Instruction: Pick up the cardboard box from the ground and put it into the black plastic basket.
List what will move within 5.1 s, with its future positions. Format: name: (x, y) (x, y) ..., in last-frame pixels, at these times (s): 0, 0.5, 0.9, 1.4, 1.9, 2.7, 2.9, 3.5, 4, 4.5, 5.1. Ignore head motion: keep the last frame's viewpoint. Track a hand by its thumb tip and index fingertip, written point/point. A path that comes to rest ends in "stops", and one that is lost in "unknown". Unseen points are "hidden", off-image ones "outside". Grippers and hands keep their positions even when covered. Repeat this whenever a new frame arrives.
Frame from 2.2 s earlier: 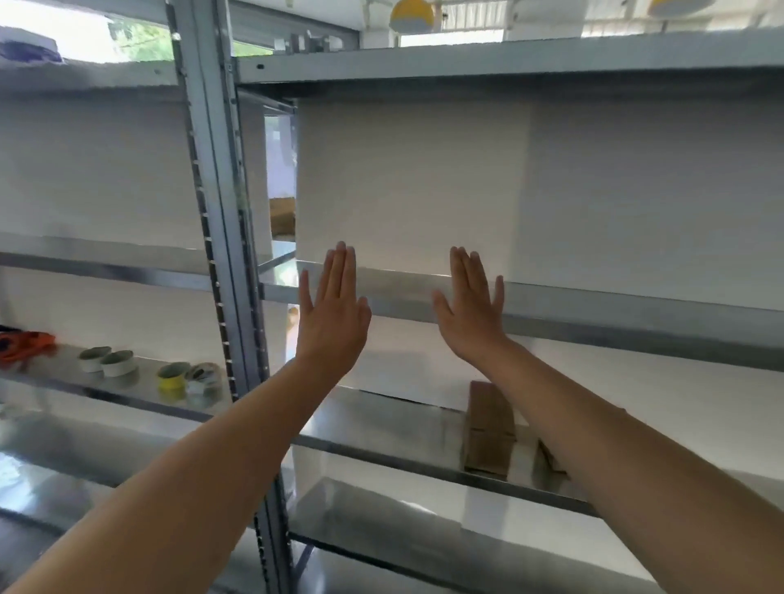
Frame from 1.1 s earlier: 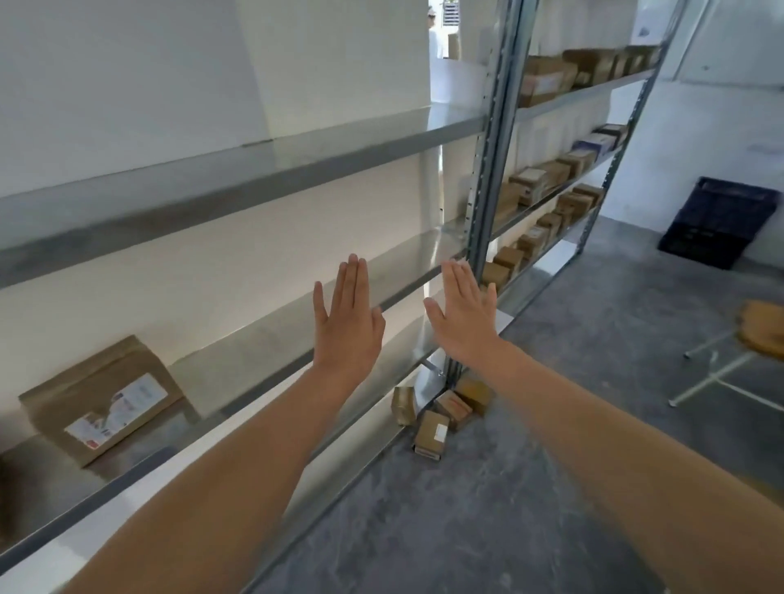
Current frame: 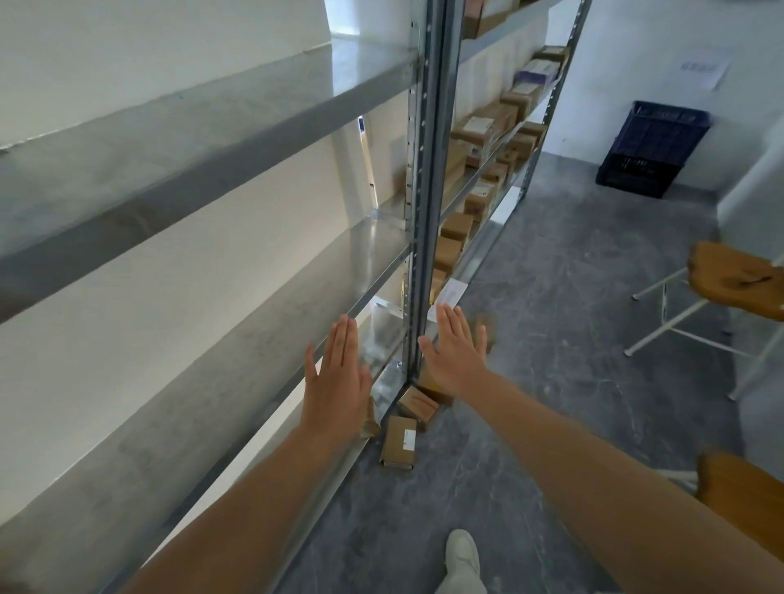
cardboard box with red stripe and white label: (370, 420) (370, 420) (370, 420) (370, 420) (381, 415) (440, 320) (463, 302) (420, 299) outside hidden hidden
left hand: (364, 359)/(349, 317) (418, 363)/(406, 347) (404, 418)/(393, 401) (373, 414)/(356, 402) (377, 409)/(359, 404) (429, 311)/(420, 319) (460, 294)/(442, 301) (403, 323)/(413, 315) outside unknown
right hand: (423, 334)/(440, 302) (452, 333)/(458, 316) (430, 386)/(434, 371) (391, 416)/(393, 404) (403, 409)/(404, 411) (474, 310)/(466, 309) (492, 283)/(480, 285) (442, 266)/(424, 288) outside unknown

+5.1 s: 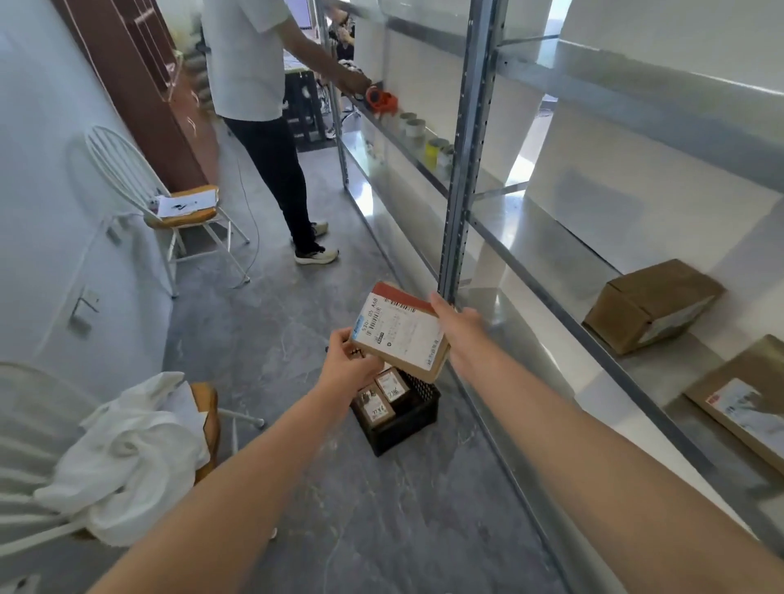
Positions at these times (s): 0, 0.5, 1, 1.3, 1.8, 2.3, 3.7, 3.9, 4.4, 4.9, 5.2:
cardboard box with red stripe and white label: (401, 331) (414, 297) (368, 259) (340, 247) (353, 264) (369, 305) (352, 348) (352, 349) (348, 348) (349, 339) (350, 311)
left hand: (387, 365)/(367, 335) (379, 311)/(377, 312) (334, 277)/(340, 279) (316, 268)/(321, 267) (339, 291)/(338, 288) (355, 326)/(353, 322) (355, 364)/(339, 361) (352, 365)/(339, 363) (356, 364)/(339, 362) (347, 348)/(343, 349) (346, 285)/(339, 282)
right hand: (428, 296)/(440, 316) (452, 278)/(440, 291) (397, 241)/(387, 256) (372, 240)/(362, 246) (372, 258)/(370, 258) (385, 305)/(381, 302) (367, 357)/(363, 347) (369, 358)/(364, 348) (362, 355)/(358, 351) (361, 339)/(362, 339) (358, 274)/(363, 268)

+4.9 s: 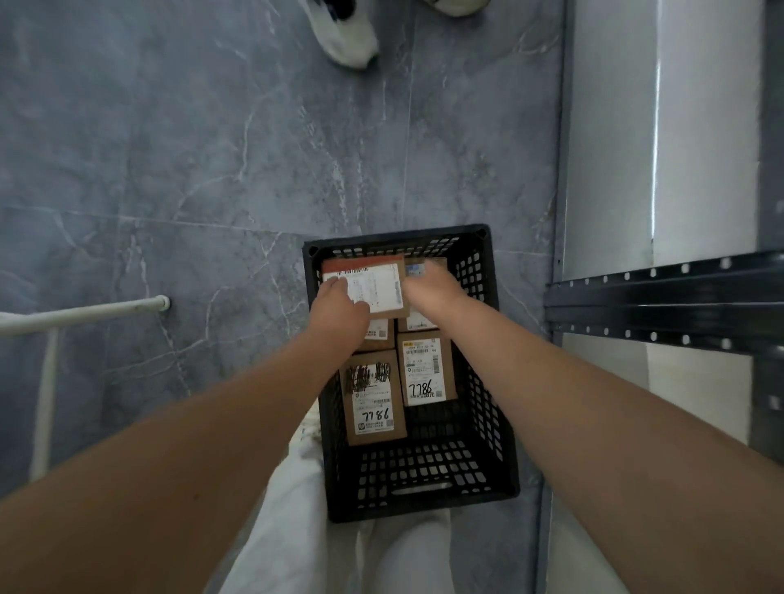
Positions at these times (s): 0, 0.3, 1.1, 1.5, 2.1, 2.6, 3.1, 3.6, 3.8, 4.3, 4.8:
cardboard box with red stripe and white label: (365, 287) (392, 284) hidden hidden hidden hidden hidden hidden hidden hidden hidden
left hand: (355, 300)/(346, 280) (431, 119)/(407, 64) unknown
right hand: (404, 283)/(409, 268) (534, 67)/(570, 26) unknown

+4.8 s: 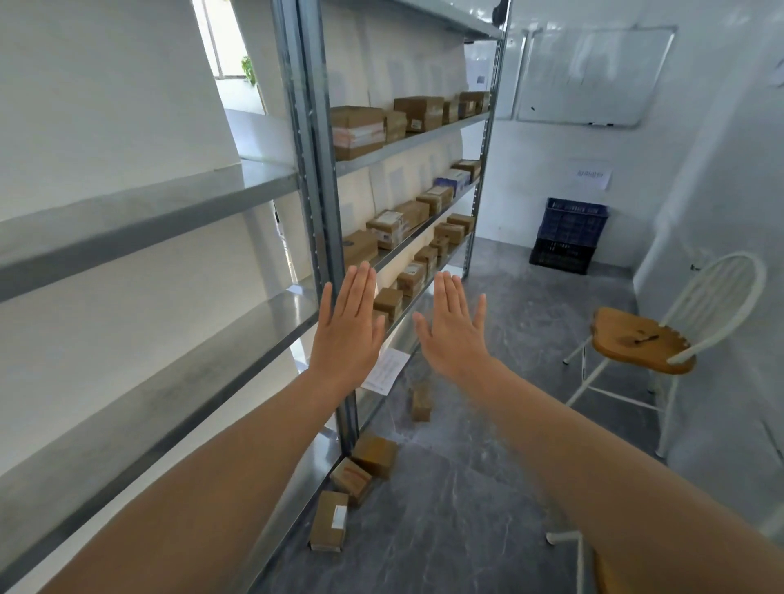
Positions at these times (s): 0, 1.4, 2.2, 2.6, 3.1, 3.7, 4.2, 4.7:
left hand: (379, 313)/(367, 268) (465, 259)/(456, 234) (418, 263)/(410, 246) (438, 255)/(429, 242) (430, 287)/(419, 279) (421, 336)/(412, 335) (417, 376)/(414, 381) (417, 408)/(418, 414)
right hand: (419, 309)/(444, 272) (489, 249)/(503, 230) (436, 251)/(443, 235) (446, 248)/(451, 237) (443, 279)/(446, 273) (428, 318)/(430, 313) (433, 354)/(430, 349) (426, 383)/(420, 382)

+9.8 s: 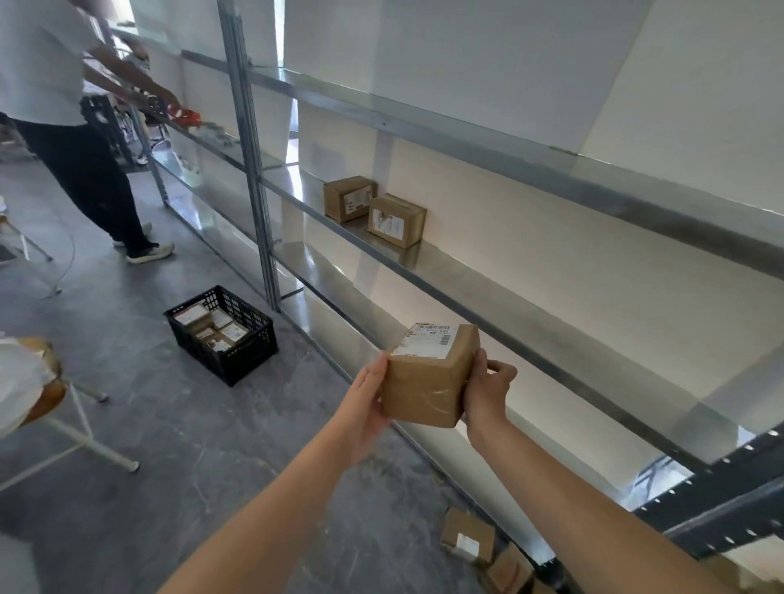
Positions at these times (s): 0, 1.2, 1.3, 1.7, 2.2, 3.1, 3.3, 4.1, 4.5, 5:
brown taped cardboard box with barcode label: (429, 372) (336, 300) (329, 297) (284, 260) (227, 244) (229, 219) (224, 222) (147, 198) (153, 196) (169, 173)
left hand: (385, 353)/(408, 364) (309, 301)/(310, 295) (300, 297)/(302, 291) (252, 263)/(255, 259) (198, 249)/(201, 247) (208, 217)/(208, 218) (201, 218)/(201, 219) (121, 198)/(125, 196) (129, 194)/(133, 193) (149, 170)/(151, 168)
right hand: (482, 352)/(477, 366) (363, 289)/(350, 284) (354, 285)/(342, 280) (306, 248)/(295, 245) (253, 234)/(242, 232) (250, 213)/(240, 211) (243, 215)/(233, 214) (169, 193)/(162, 191) (173, 188)/(167, 188) (187, 171)/(179, 170)

